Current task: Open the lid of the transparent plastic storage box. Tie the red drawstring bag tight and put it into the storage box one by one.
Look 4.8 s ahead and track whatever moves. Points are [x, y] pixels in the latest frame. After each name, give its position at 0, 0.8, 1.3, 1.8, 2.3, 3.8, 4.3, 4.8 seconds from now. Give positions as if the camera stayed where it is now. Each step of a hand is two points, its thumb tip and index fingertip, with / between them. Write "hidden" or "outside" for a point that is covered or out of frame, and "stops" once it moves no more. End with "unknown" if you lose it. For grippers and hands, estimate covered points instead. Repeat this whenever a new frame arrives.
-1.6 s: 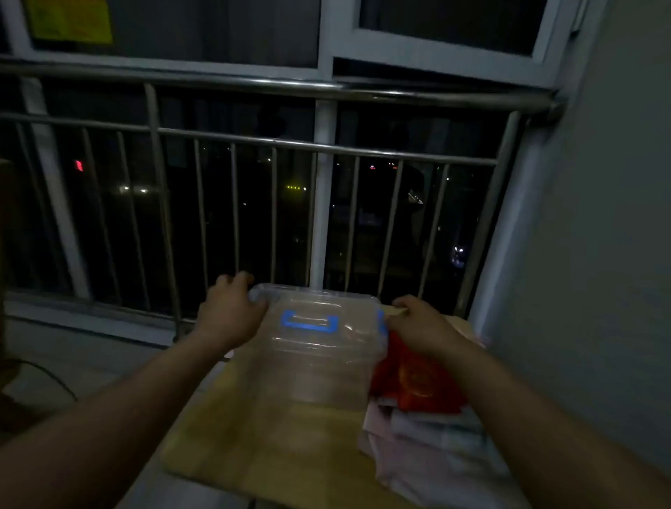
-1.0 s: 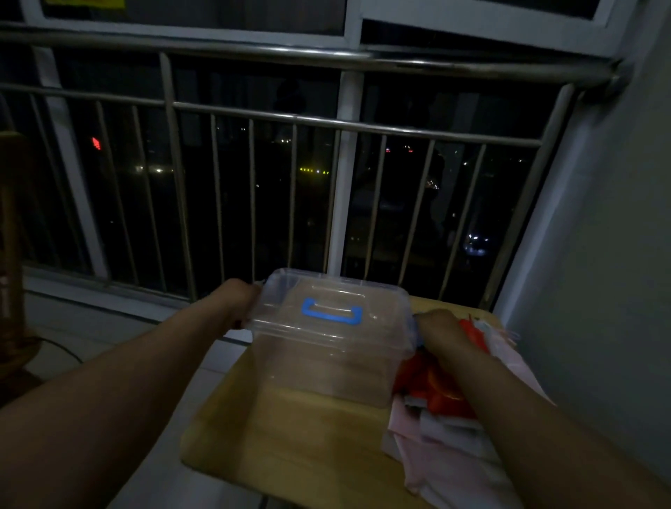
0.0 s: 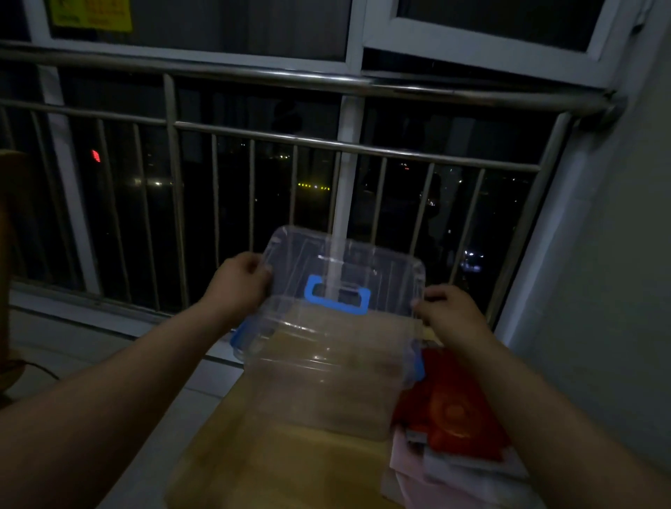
clear plastic lid with blue handle: [340, 285] [362, 296] [350, 319] [350, 328] stops
clear plastic storage box: [327, 373] [327, 373] [323, 371] [308, 359] [330, 367] [325, 371] stops
red drawstring bag with gold emblem: hidden hidden hidden hidden hidden [428, 403] [434, 410] [445, 419]
left hand: [268, 266]/[271, 265] [302, 270]/[297, 259] [296, 301]/[297, 295] [239, 318]/[237, 320] [277, 348]/[260, 374] [425, 398]/[404, 375] [423, 388]/[418, 387] [438, 370]/[446, 371]
right hand: [413, 299]/[418, 297] [404, 292]/[407, 304] [402, 309]/[402, 313] [387, 321]/[393, 337] [373, 335]/[377, 324] [499, 405]/[504, 406] [450, 382]/[446, 377] [472, 374]/[459, 377]

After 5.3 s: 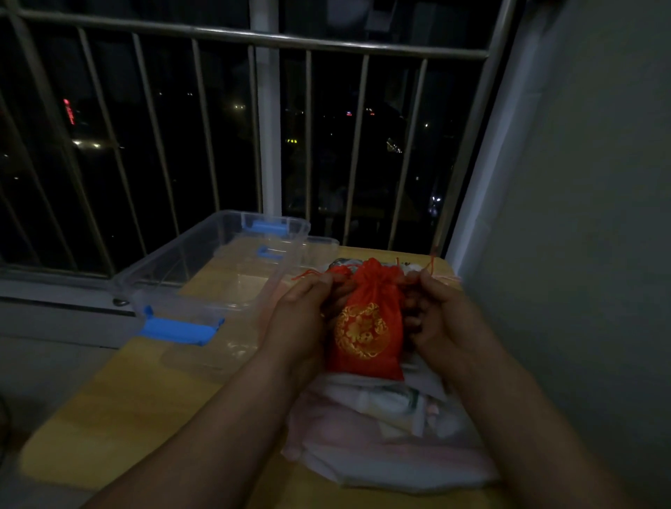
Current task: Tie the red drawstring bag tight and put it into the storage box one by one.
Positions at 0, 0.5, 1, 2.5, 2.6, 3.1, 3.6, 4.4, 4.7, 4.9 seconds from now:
red drawstring bag with gold emblem: [368, 325] [367, 378] [371, 382] [372, 391] stops
left hand: [330, 279]/[349, 283] [347, 274]/[363, 287] [382, 285]/[373, 315] [382, 273]/[390, 288] [379, 270]/[383, 291] [380, 305]/[379, 319] [368, 299]/[370, 321] [378, 317]/[377, 323] stops
right hand: [413, 272]/[403, 278] [413, 275]/[405, 286] [374, 265]/[364, 268] [369, 316]/[366, 321] [372, 309]/[367, 314] [384, 308]/[379, 309] [381, 310]/[378, 309] stops

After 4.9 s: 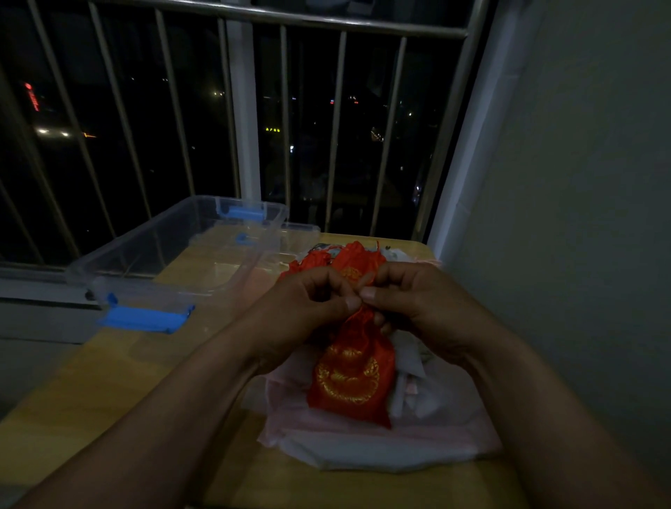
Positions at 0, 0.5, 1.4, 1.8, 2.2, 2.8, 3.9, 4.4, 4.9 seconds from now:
red drawstring bag with gold emblem: [353, 370] [353, 374] [354, 375] [359, 356] [349, 341] [274, 200] [168, 278] stops
red drawstring bag with gold emblem: hidden hidden hidden hidden hidden [341, 291] [354, 289] [357, 321] [351, 323]
left hand: [355, 302]/[351, 306] [350, 304]/[347, 315] [349, 301]/[347, 310] [344, 297]/[341, 308] [352, 293]/[349, 308] [296, 277]/[321, 284] [326, 267]/[327, 262] [335, 261]/[350, 269] [320, 258]/[343, 275]
right hand: [362, 294]/[358, 296] [359, 294]/[357, 298] [358, 287]/[351, 288] [375, 277]/[368, 282] [375, 261]/[363, 272] [295, 182]/[294, 188] [378, 266]/[365, 258] [367, 276]/[356, 278] [390, 255]/[365, 257]

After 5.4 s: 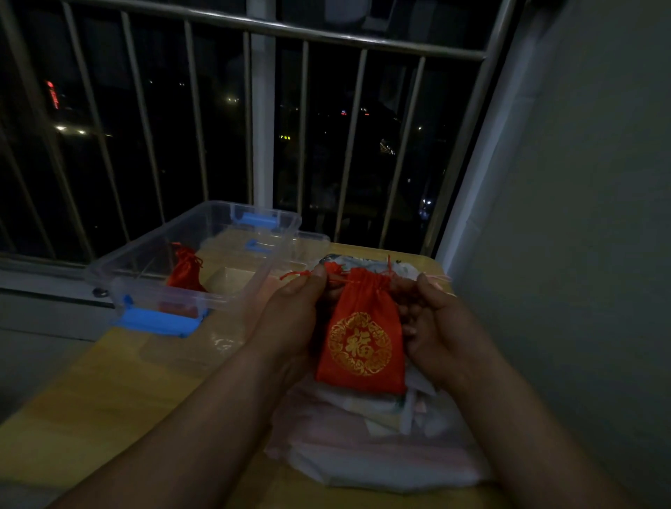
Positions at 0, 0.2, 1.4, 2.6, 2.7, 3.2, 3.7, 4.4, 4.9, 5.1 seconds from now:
red drawstring bag with gold emblem: [362, 336] [360, 337] [374, 387] [369, 410] [375, 411] [365, 409] [364, 411] [365, 416] stops
left hand: [321, 270]/[349, 282] [318, 269]/[346, 283] [365, 276]/[374, 296] [375, 278]/[387, 283] [372, 272]/[384, 284] [357, 315]/[348, 331] [359, 311]/[347, 337] [360, 321]/[349, 338] [360, 323]/[358, 337] [359, 325]/[358, 334]
right hand: [413, 275]/[393, 287] [418, 275]/[410, 289] [367, 300]/[356, 317] [354, 321]/[352, 326] [355, 313]/[352, 315] [369, 317]/[370, 321] [366, 320]/[364, 322] stops

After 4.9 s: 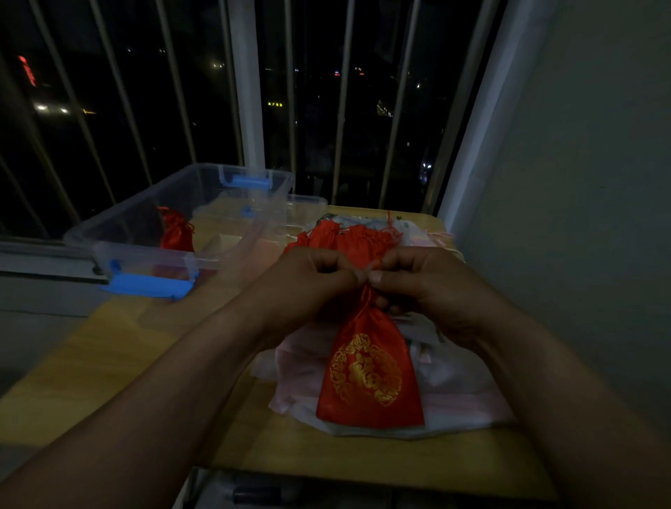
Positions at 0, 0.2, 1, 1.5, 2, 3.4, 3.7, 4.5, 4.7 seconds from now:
red drawstring bag with gold emblem: [370, 367] [369, 369] [386, 353] [369, 346] [353, 322] [335, 297] [328, 217] [226, 279] [226, 279]
left hand: [360, 277]/[359, 291] [359, 279]/[359, 289] [353, 281]/[348, 289] [348, 280]/[346, 281] [342, 260]/[335, 275] [326, 239]/[329, 267] [296, 255]/[315, 267] [323, 270]/[314, 254] [328, 272]/[315, 254]
right hand: [370, 278]/[367, 280] [371, 277]/[367, 279] [358, 268]/[356, 274] [346, 265]/[341, 271] [351, 253]/[348, 264] [349, 267]/[352, 287] [346, 192]/[340, 201] [357, 250]/[365, 274] [349, 256]/[354, 265]

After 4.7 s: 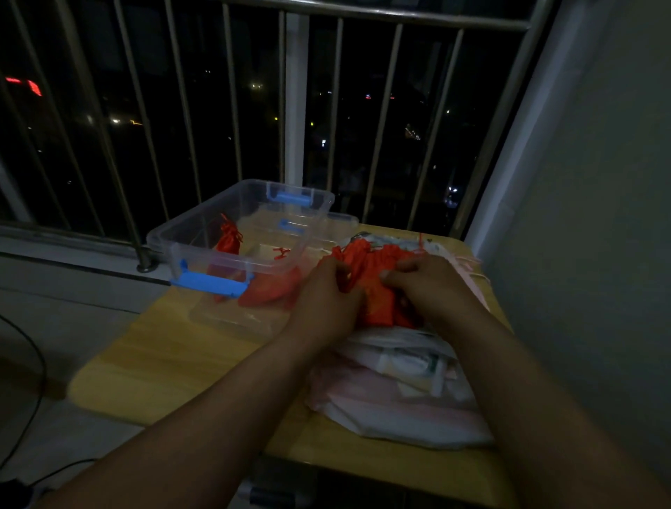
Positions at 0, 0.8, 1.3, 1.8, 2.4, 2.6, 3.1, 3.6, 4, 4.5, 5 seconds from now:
red drawstring bag with gold emblem: [377, 291] [398, 298] [392, 313] [398, 314] [390, 307] [394, 305] [387, 307] [386, 340] [419, 352] [400, 343] [393, 340]
left hand: [363, 286]/[351, 268] [383, 275]/[386, 283] [376, 267]/[384, 277] [367, 256]/[382, 268] [347, 251]/[368, 257] [350, 245]/[372, 255] [331, 249]/[352, 256] [383, 250]/[394, 269] [403, 269]/[397, 288] [394, 259]/[401, 269] [383, 246]/[395, 257]
right hand: [383, 273]/[387, 281] [417, 263]/[402, 259] [416, 264]/[401, 271] [425, 261]/[414, 259] [444, 262]/[430, 261] [448, 263]/[438, 261] [463, 269]/[464, 274] [436, 236]/[419, 242] [425, 230]/[410, 226] [389, 283]/[386, 285] [388, 278]/[380, 272]

